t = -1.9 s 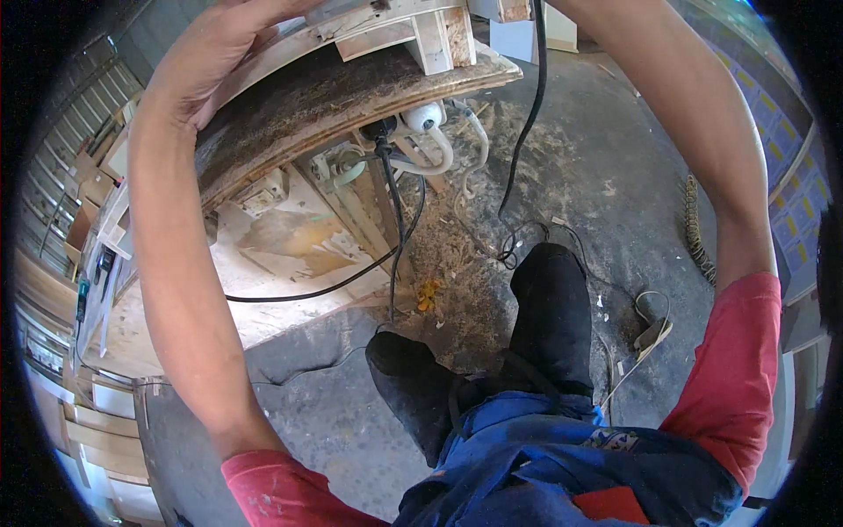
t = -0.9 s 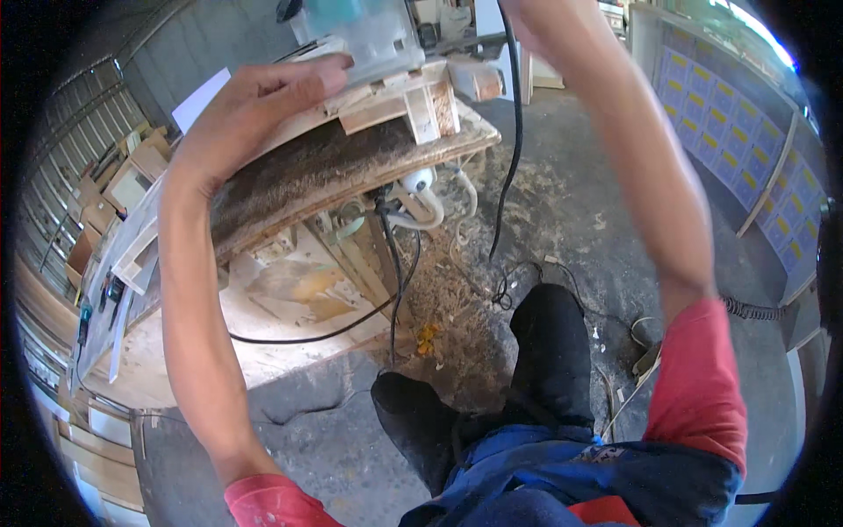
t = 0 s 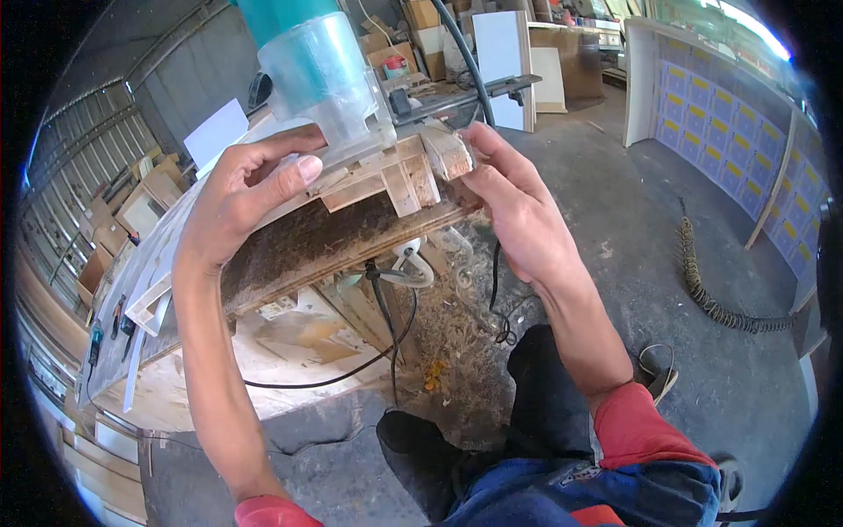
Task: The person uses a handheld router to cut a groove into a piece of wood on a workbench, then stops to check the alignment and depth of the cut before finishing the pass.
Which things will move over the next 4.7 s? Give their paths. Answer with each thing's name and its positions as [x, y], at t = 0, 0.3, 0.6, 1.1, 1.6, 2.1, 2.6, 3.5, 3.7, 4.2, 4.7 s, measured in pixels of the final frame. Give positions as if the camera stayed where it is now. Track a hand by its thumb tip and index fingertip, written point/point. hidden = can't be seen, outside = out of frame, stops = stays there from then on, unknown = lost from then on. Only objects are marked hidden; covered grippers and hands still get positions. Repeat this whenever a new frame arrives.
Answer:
teal handheld router with clear base and edge guide: [306, 46] [304, 47] [301, 44] [290, 39] [297, 35] [295, 38] [294, 38] [306, 33] [313, 59] [346, 112] [360, 40]
left hand: [315, 168]/[315, 157] [332, 179]/[314, 144] [327, 172]/[293, 120] [414, 167]/[421, 109] [415, 158]/[421, 111] [427, 166]/[421, 114] [426, 164]/[421, 114] [438, 160]/[428, 101] [233, 120]/[224, 73] [260, 168]/[263, 154] [288, 209]/[280, 178]
right hand: [462, 163]/[440, 141] [458, 169]/[440, 134] [460, 174]/[439, 133] [456, 180]/[438, 131] [532, 118]/[536, 101] [529, 93]/[486, 109] [529, 86]/[487, 101] [600, 106]/[543, 114] [617, 20]/[524, 17] [206, 9]/[254, 26] [261, 53]/[281, 37]

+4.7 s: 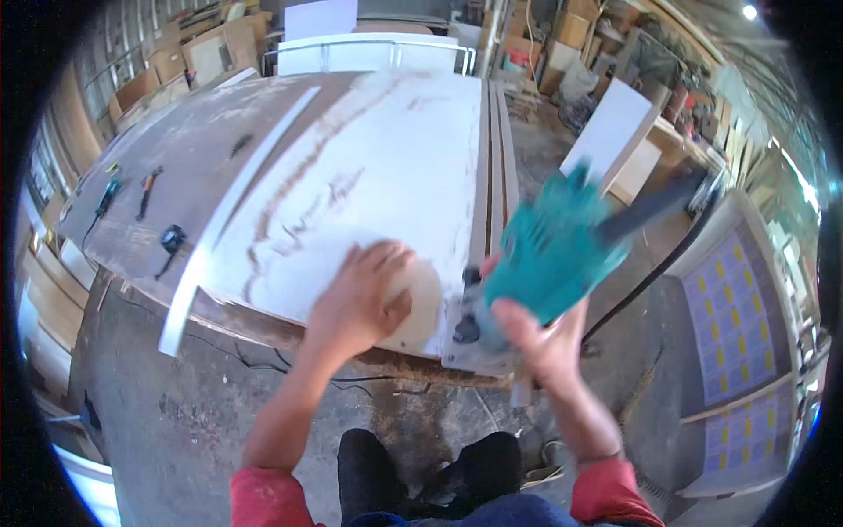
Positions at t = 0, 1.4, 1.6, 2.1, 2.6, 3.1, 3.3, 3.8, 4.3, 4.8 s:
teal handheld router with clear base and edge guide: [547, 257] [664, 432] [685, 307] [593, 223] [568, 215] [560, 213] [554, 215] [555, 211] [545, 170] [552, 212]
left hand: [403, 295]/[406, 257] [709, 290]/[697, 282] [366, 204]/[349, 186] [351, 235]/[322, 200] [360, 223]/[324, 192] stops
right hand: [489, 297]/[505, 240] [632, 493]/[638, 402] [650, 313]/[653, 253] [577, 205]/[573, 187] [555, 188]/[553, 184] [544, 187]/[547, 187] [540, 190]/[541, 191] [550, 186]/[543, 192] [532, 151]/[544, 151] [550, 186]/[540, 192]

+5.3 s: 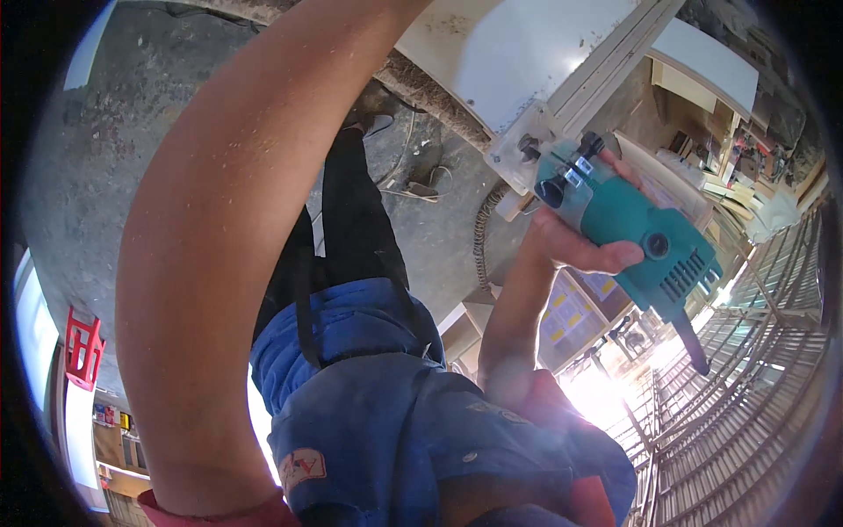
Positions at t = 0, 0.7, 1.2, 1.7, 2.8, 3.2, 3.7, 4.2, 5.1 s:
teal handheld router with clear base and edge guide: [619, 221] [691, 117] [684, 61] [671, 13] [703, 55] [703, 55] [703, 55] [715, 51] [620, 180]
right hand: [646, 257]/[646, 180] [703, 131]/[691, 93] [714, 23]/[706, 23] [713, 14]/[710, 23] [635, 90]/[637, 87] [622, 83]/[624, 72] [669, 82]/[668, 82] [703, 21]/[704, 26] [585, 132]/[608, 119]

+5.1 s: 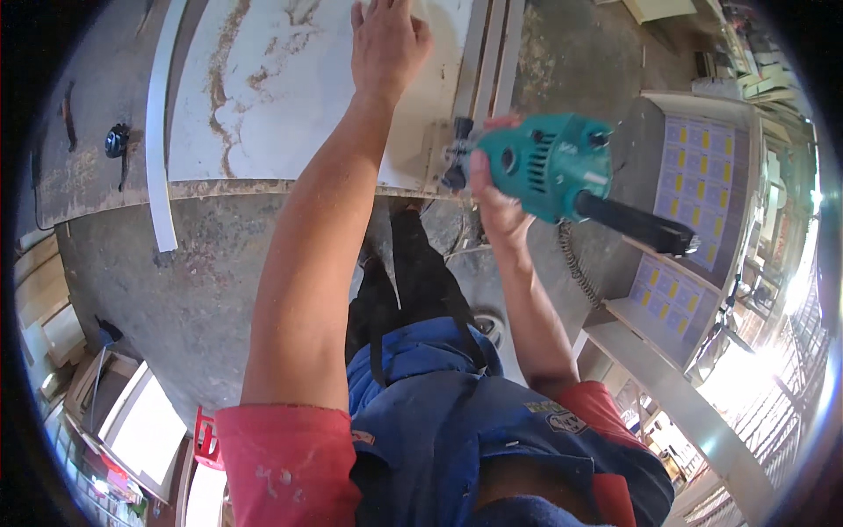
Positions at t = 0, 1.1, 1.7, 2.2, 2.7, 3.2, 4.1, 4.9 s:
teal handheld router with clear base and edge guide: [540, 161] [498, 124] [505, 120] [516, 115] [526, 106] [529, 109] [529, 108] [535, 115]
left hand: [415, 17]/outside [579, 121]/[606, 55] unknown
right hand: [472, 150]/[488, 124] [455, 134]/[472, 119] [453, 137]/[474, 121] [466, 127]/[487, 109] [472, 113]/[501, 98] [472, 117]/[506, 92] [470, 118]/[505, 94] [477, 120]/[507, 108]

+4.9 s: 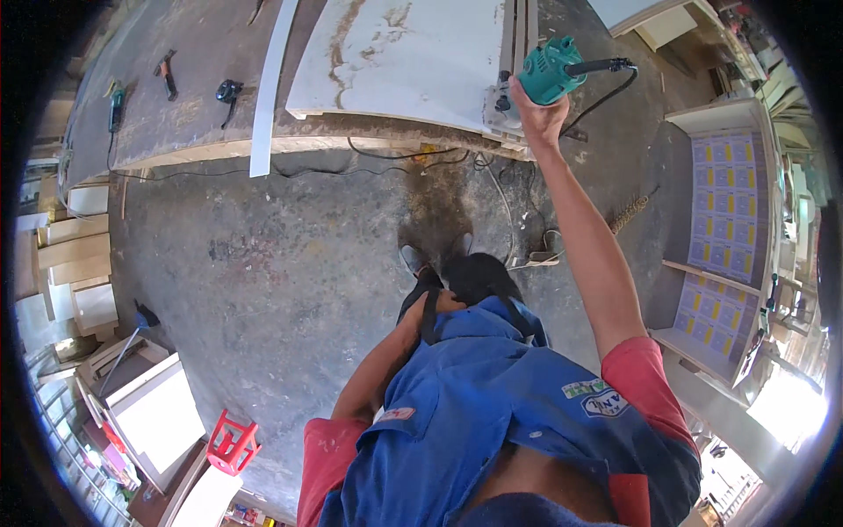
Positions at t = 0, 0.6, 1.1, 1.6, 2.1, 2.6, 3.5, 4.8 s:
teal handheld router with clear base and edge guide: [548, 72] [553, 83] [519, 88] [514, 85] [514, 82] [514, 79] [531, 59] [520, 100]
left hand: [456, 307]/[456, 296] [396, 156]/[398, 147] [463, 74]/[455, 53] [469, 54]/[472, 38] [471, 59]/[472, 49] [463, 48]/[474, 34] [460, 63]/[489, 55] [486, 87]/[486, 72]
right hand: [513, 81]/[531, 75] [525, 66]/[539, 58] [530, 62]/[545, 40] [533, 63]/[534, 40] [534, 81]/[530, 67] [536, 62]/[532, 39] [539, 42]/[535, 25] [538, 82]/[529, 68]

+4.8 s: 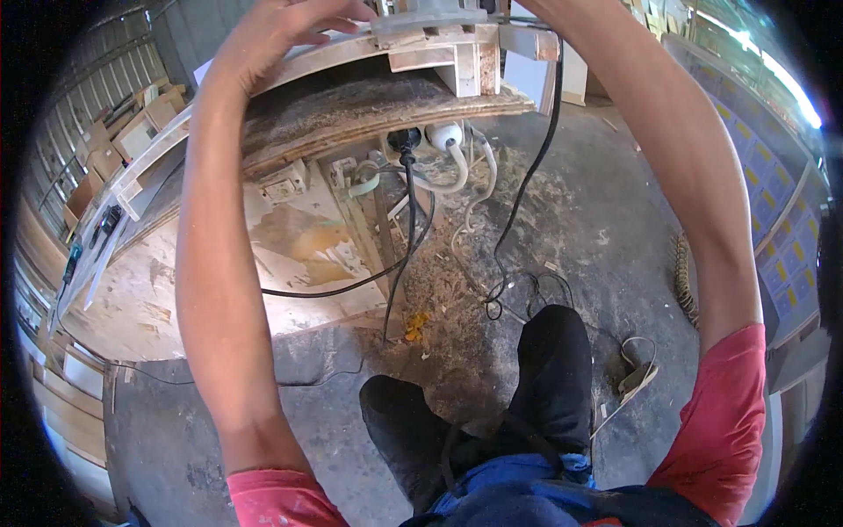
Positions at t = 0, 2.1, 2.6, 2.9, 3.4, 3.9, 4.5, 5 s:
teal handheld router with clear base and edge guide: [428, 11] [435, 8] [430, 16] [426, 17] [427, 19] outside outside outside
left hand: outside/[356, 16] [389, 3]/[389, 16] outside/[400, 17] outside/[389, 23] outside/[388, 8] [385, 7]/[387, 13] [341, 37]/[349, 30] [393, 24]/[364, 34]

